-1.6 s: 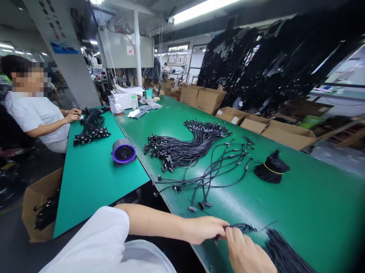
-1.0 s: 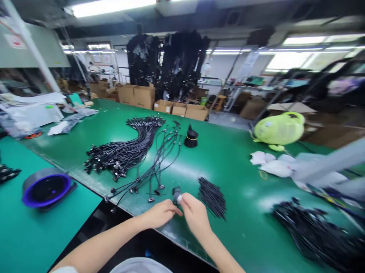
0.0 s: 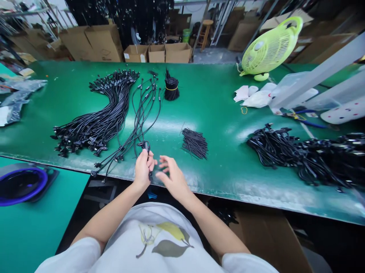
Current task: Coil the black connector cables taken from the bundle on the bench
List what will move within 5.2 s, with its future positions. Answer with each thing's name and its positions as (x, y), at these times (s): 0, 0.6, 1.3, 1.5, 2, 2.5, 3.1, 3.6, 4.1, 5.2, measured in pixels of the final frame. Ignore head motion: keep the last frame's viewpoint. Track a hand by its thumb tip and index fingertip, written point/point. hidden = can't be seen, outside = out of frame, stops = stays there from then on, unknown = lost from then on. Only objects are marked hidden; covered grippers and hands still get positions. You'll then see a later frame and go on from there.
black connector cable: (147, 155) (250, 139) hidden hidden hidden hidden hidden hidden hidden hidden
black connector cable: hidden hidden (135, 134) (133, 132) (133, 112) (128, 147) (128, 136) (122, 139) (140, 160) (135, 148)
left hand: (146, 149)/(153, 155) (154, 163)/(155, 155) (118, 154)/(118, 153) (117, 151)/(120, 150) (81, 155)/(85, 159) (129, 159)/(134, 160) (96, 149)/(104, 150) (72, 142)/(80, 136) (133, 166)/(139, 170) (120, 150)/(128, 150)
right hand: (156, 171)/(158, 159) (255, 151)/(253, 148) (232, 140)/(226, 136) (164, 144)/(160, 136) (166, 75)/(168, 78) (153, 167)/(158, 167) (169, 160)/(171, 160) (174, 159)/(177, 162) (143, 161)/(145, 156) (136, 162)/(135, 156)

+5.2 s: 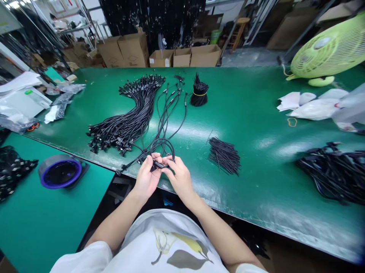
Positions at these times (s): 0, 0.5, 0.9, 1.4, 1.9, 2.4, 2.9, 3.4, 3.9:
black connector cable: (161, 154) (167, 163) (174, 174) (187, 193) (191, 193) (176, 182) (182, 198) (180, 174) (189, 173)
black twist tie: hidden hidden hidden hidden hidden hidden hidden (237, 157) (182, 173)
left hand: (150, 155)/(156, 156) (165, 169)/(168, 175) (181, 183)/(185, 175) (190, 187)/(192, 201) (198, 193)/(197, 203) (183, 180)/(179, 188) (186, 197)/(179, 206) (182, 179)/(181, 186) (189, 177)/(193, 173)
right hand: (163, 168)/(161, 162) (182, 157)/(178, 167) (180, 168)/(177, 174) (198, 163)/(186, 170) (204, 163)/(194, 173) (191, 179)/(181, 175) (187, 198)/(188, 200) (234, 163)/(228, 160) (193, 182)/(189, 183)

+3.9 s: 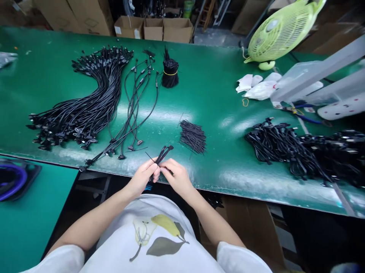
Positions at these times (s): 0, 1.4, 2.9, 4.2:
black connector cable: (161, 158) (150, 173) (158, 164) (164, 174)
left hand: (159, 163)/(164, 158) (145, 184)/(157, 166) (158, 160)/(161, 165) (168, 175)/(165, 184)
right hand: (164, 167)/(160, 168) (148, 161)/(151, 169) (166, 153)/(163, 144) (160, 155)/(158, 160)

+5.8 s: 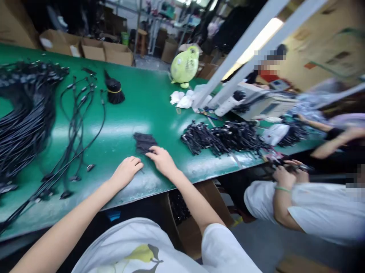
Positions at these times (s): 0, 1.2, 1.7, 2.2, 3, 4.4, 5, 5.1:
black connector cable: hidden (88, 149) (88, 149) (88, 149) (76, 154) (94, 218) (91, 218) (91, 222)
right hand: (148, 157)/(143, 155) (149, 159)/(147, 158) (149, 159)/(147, 159) (146, 161)/(144, 160) (81, 150)/(80, 149) (126, 187)/(133, 177) (95, 243)/(100, 238) (96, 237)/(99, 236)

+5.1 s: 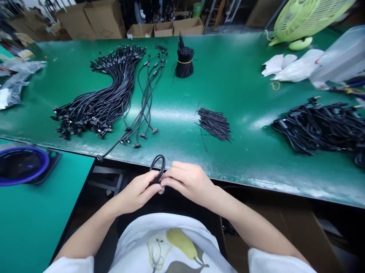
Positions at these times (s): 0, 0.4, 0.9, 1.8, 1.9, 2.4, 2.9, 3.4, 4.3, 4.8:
black connector cable: (157, 169) (162, 165) (159, 175) (173, 174) (169, 182) (174, 178) (179, 153) (182, 158) (169, 171) (166, 156)
black twist tie: hidden hidden hidden hidden hidden hidden hidden (228, 133) (169, 171) (164, 161)
left hand: (159, 183)/(163, 187) (152, 170)/(157, 179) (167, 185)/(168, 192) (170, 180)/(168, 190) (168, 182)/(166, 190) (172, 180)/(168, 189) (180, 154)/(179, 164) (185, 159)/(185, 169) (170, 175)/(171, 159) (161, 151)/(176, 148)
right hand: (164, 180)/(164, 182) (168, 153)/(166, 162) (160, 166)/(160, 172) (174, 170)/(171, 162) (172, 184)/(172, 174) (174, 185)/(180, 181) (231, 132)/(227, 131) (229, 135)/(223, 136) (173, 180)/(173, 179) (169, 158)/(168, 164)

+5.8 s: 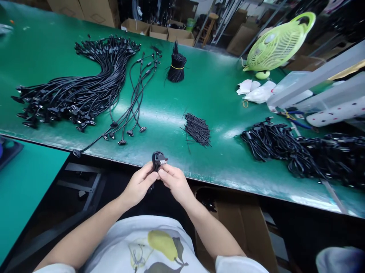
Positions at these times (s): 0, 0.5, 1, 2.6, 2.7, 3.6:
black connector cable: (157, 165) (169, 153) (271, 140) hidden hidden hidden
black connector cable: (127, 114) (127, 114) (130, 111) (106, 113) (128, 152) (114, 121)
right hand: (157, 168)/(159, 179) (173, 164)/(170, 150) (269, 137)/(271, 143) (154, 165)/(166, 172) (144, 191)/(158, 195) unknown

